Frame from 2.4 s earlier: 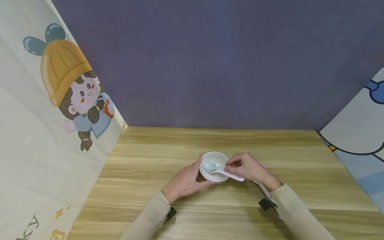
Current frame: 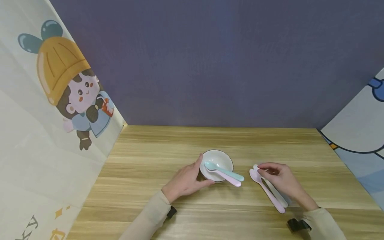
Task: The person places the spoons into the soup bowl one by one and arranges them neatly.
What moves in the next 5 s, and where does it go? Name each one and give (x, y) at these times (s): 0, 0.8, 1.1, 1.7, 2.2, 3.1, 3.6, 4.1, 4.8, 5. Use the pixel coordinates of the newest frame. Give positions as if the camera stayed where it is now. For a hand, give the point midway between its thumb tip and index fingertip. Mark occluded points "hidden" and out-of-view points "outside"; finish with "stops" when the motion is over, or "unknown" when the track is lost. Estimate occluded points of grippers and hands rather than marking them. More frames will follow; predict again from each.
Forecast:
right hand: (260, 170) (271, 174) (272, 175) (275, 177) (276, 180) (276, 183) (276, 184) (276, 183) stops

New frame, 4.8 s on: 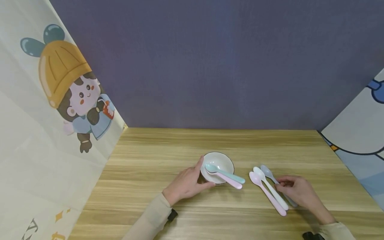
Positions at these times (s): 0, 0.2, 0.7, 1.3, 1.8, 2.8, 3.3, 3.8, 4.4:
grey-blue plastic spoon: (278, 183) (278, 183) (279, 183) (279, 183) (278, 182) (276, 181) (274, 180) (272, 178) (268, 175)
right hand: (280, 185) (280, 185) (281, 184) (281, 184) (280, 184) (278, 183) (276, 183) (273, 181) (270, 178)

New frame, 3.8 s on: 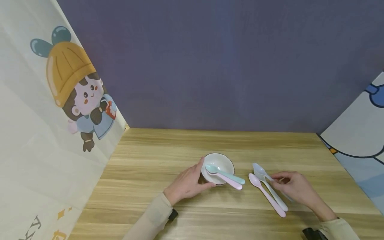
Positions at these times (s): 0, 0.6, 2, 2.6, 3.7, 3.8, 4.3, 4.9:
grey-blue plastic spoon: (271, 179) (268, 176) (258, 174) (256, 173) (252, 172) (252, 171) (250, 170) (248, 168)
right hand: (273, 182) (270, 179) (259, 177) (257, 175) (253, 174) (252, 173) (251, 172) (249, 171)

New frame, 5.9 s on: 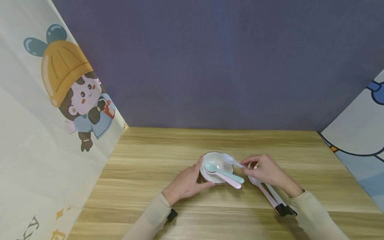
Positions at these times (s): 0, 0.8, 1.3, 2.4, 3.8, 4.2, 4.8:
grey-blue plastic spoon: (243, 167) (238, 165) (234, 165) (229, 166) (225, 170) stops
right hand: (243, 169) (240, 167) (236, 167) (229, 169) stops

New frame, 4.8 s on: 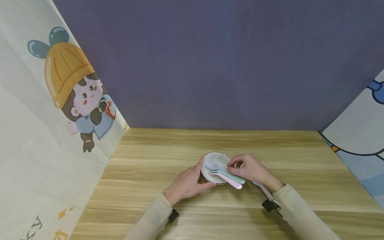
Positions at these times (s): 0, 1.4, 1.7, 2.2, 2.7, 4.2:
right hand: (229, 171) (243, 169) (247, 170) (252, 172) (255, 174) (270, 183)

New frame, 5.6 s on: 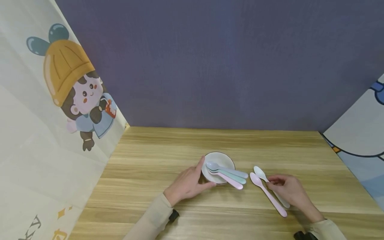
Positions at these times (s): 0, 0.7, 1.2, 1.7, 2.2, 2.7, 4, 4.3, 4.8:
white plastic spoon: (271, 186) (272, 184) (272, 182) (270, 180) (267, 176) (264, 173) (257, 169) (256, 169) (253, 168)
right hand: (270, 183) (271, 183) (271, 181) (269, 178) (266, 175) (264, 173) (257, 170) (256, 169) (252, 168)

